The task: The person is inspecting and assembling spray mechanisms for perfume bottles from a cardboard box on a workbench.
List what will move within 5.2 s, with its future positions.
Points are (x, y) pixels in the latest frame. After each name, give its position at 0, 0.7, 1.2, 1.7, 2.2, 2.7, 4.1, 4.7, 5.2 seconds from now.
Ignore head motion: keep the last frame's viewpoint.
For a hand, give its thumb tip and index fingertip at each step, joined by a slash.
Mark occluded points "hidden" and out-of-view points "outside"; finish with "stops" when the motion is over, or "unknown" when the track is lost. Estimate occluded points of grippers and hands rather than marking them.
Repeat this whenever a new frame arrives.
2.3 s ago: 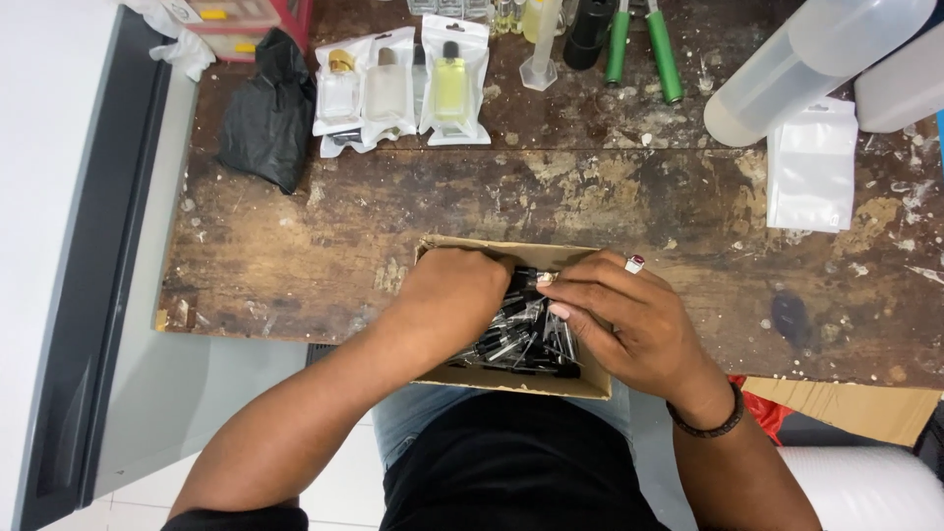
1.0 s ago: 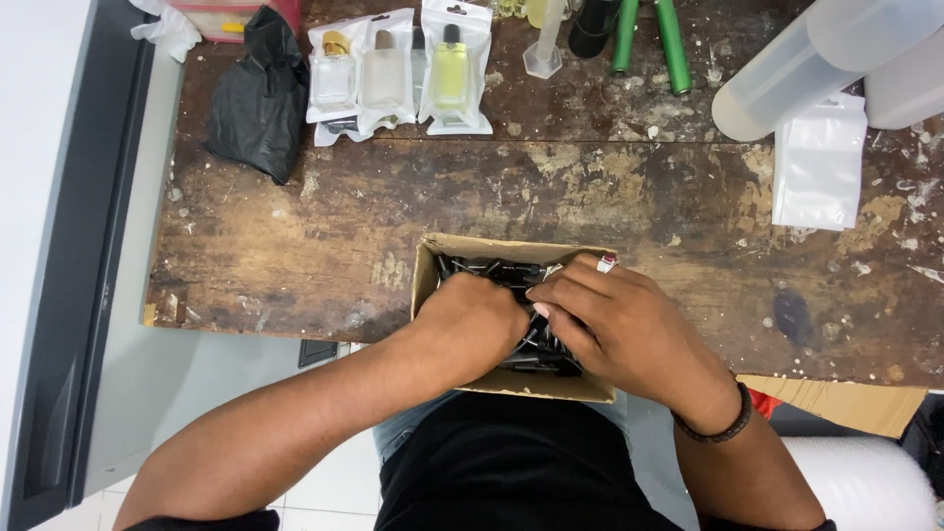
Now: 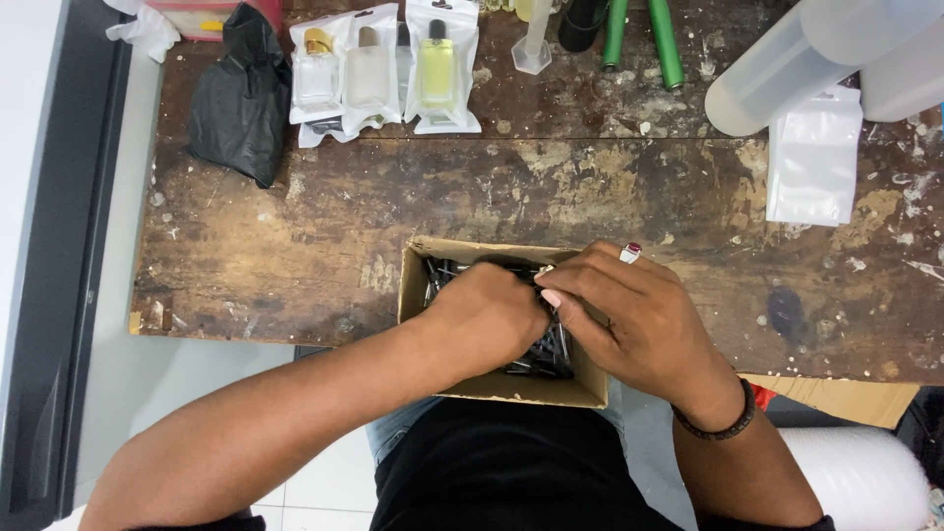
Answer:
slim glass spray vial with black cap: hidden hidden hidden hidden hidden (492, 301) (540, 265) (516, 286) (525, 276)
left hand: (520, 317)/(511, 329) (552, 311)/(569, 313) (546, 323)/(523, 329) (541, 318)/(525, 322) (537, 322)/(560, 314) (505, 316)/(527, 287) (510, 284)/(524, 266) (493, 286)/(503, 284) (472, 274)/(474, 292)
right hand: (550, 291)/(537, 292) (616, 342)/(696, 289) (651, 358)/(640, 331) (616, 353)/(609, 329) (849, 410)/(703, 305) (584, 318)/(766, 282) (558, 260)/(553, 252) (536, 307)/(540, 287) (554, 284)/(548, 261)

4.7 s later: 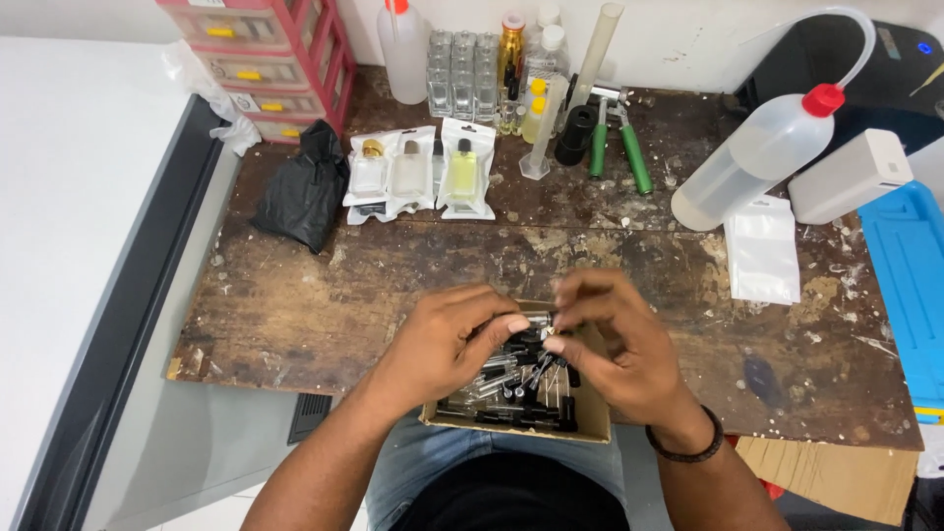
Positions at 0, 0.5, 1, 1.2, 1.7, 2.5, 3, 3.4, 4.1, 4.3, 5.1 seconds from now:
slim glass spray vial with black cap: (537, 319) (543, 313) (532, 314) (514, 315) (502, 317) hidden hidden hidden hidden hidden hidden
slim glass spray vial with black cap: hidden hidden hidden hidden hidden hidden (526, 333) (558, 291) (537, 280) (529, 292) hidden
left hand: (520, 315)/(527, 317) (505, 307)/(503, 325) (519, 318)/(522, 308) (512, 324)/(519, 303) (494, 325)/(498, 308) (486, 354)/(491, 335) (487, 353)/(489, 335) (504, 342)/(504, 325) (525, 301)/(526, 285) (519, 310)/(518, 292) (523, 342)/(535, 341)
right hand: (551, 338)/(555, 319) (565, 322)/(560, 303) (550, 342)/(559, 267) (687, 357)/(781, 214) (565, 362)/(552, 355) (555, 361)/(559, 370) (564, 347)/(543, 334) (556, 311)/(579, 255) (564, 282)/(565, 245) (558, 287)/(562, 263) (561, 284)/(561, 276)

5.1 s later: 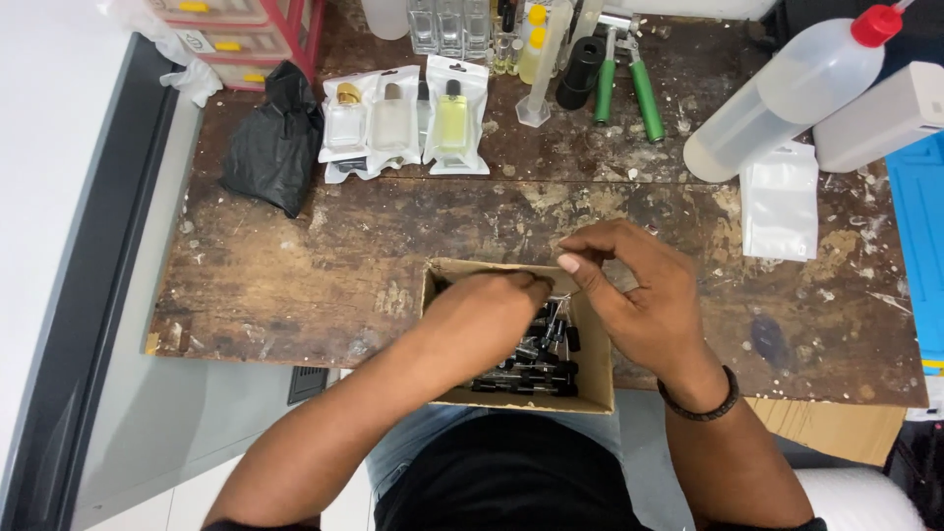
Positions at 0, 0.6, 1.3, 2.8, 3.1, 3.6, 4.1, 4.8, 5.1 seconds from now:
slim glass spray vial with black cap: hidden hidden (542, 263) (527, 288) hidden hidden hidden hidden hidden
left hand: (520, 312)/(533, 309) (556, 304)/(547, 321) (523, 292)/(539, 264) (504, 297)/(517, 287) (472, 280)/(493, 266) (459, 269)/(479, 264) (460, 270)/(477, 267) (454, 271)/(471, 272) (452, 270)/(469, 269)
right hand: (563, 252)/(563, 243) (575, 243)/(569, 243) (593, 249)/(581, 238) (532, 295)/(525, 274) (549, 314)/(542, 309) (505, 329)/(482, 310) (511, 316)/(495, 312) (498, 316)/(509, 331) (541, 316)/(554, 333)

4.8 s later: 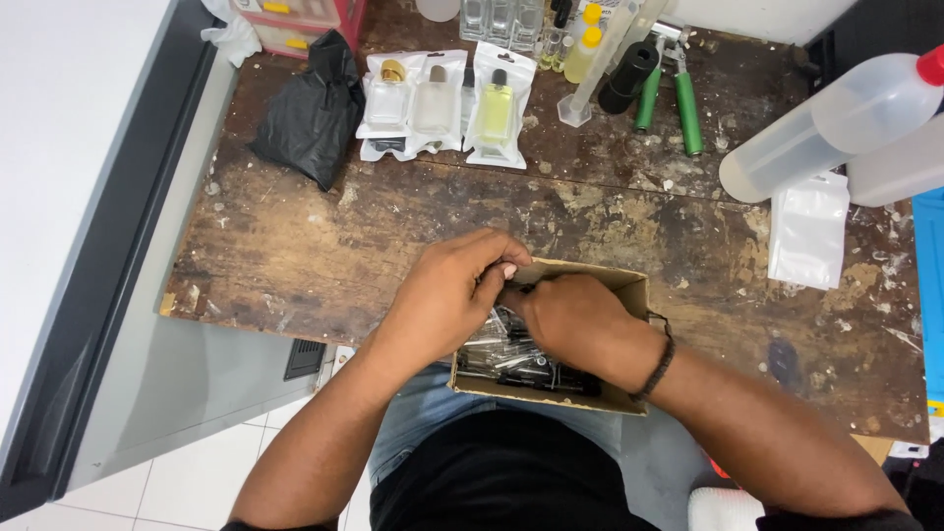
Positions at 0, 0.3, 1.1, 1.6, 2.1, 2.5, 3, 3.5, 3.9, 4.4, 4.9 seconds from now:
slim glass spray vial with black cap: hidden hidden hidden hidden hidden hidden hidden (559, 301) (583, 297) (598, 287) (574, 300)
left hand: (508, 264)/(526, 266) (506, 262)/(524, 263) (506, 326)/(510, 335) (501, 349)/(487, 369) (491, 360)/(489, 381) (490, 362)/(495, 376) (479, 376)/(493, 374) (536, 350)/(540, 336) (596, 308)/(590, 288) (563, 288)/(573, 264) (561, 306)/(579, 279)
right hand: (535, 313)/(542, 330) (577, 318)/(586, 336) (556, 317)/(555, 318) (583, 359)/(589, 376) (583, 367)/(567, 367) (585, 355)/(594, 367) (582, 352)/(576, 355) (589, 314)/(573, 300) (599, 309)/(595, 284) (640, 304)/(655, 291) (581, 315)/(579, 282)

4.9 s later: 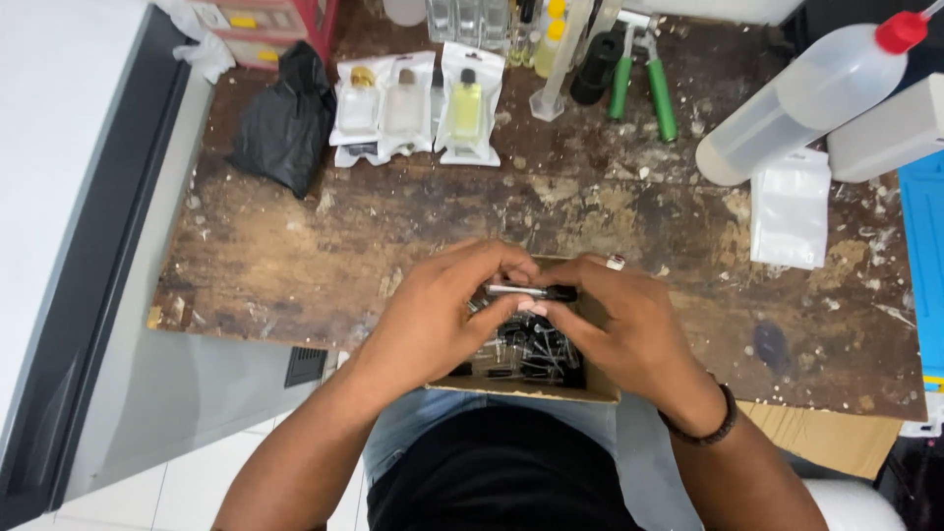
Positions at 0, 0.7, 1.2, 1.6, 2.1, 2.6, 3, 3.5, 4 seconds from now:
open cardboard box of vials and sprayers: (525, 326) (520, 328) (518, 325) (522, 332) (530, 316) (529, 313) (532, 308) (531, 304) (528, 300)
left hand: (518, 299)/(533, 272) (469, 267)/(497, 261) (488, 287)/(499, 275) (455, 324)/(437, 257) (440, 311)/(431, 247) (443, 307)/(448, 265) (426, 305)/(459, 276) (430, 296)/(460, 270) (430, 295)/(461, 269)
right hand: (540, 307)/(537, 274) (505, 307)/(516, 316) (539, 310)/(523, 278) (589, 334)/(615, 259) (609, 316)/(638, 250) (478, 350)/(455, 328) (479, 310)/(486, 305) (494, 352)/(484, 345) (499, 323)/(480, 294)

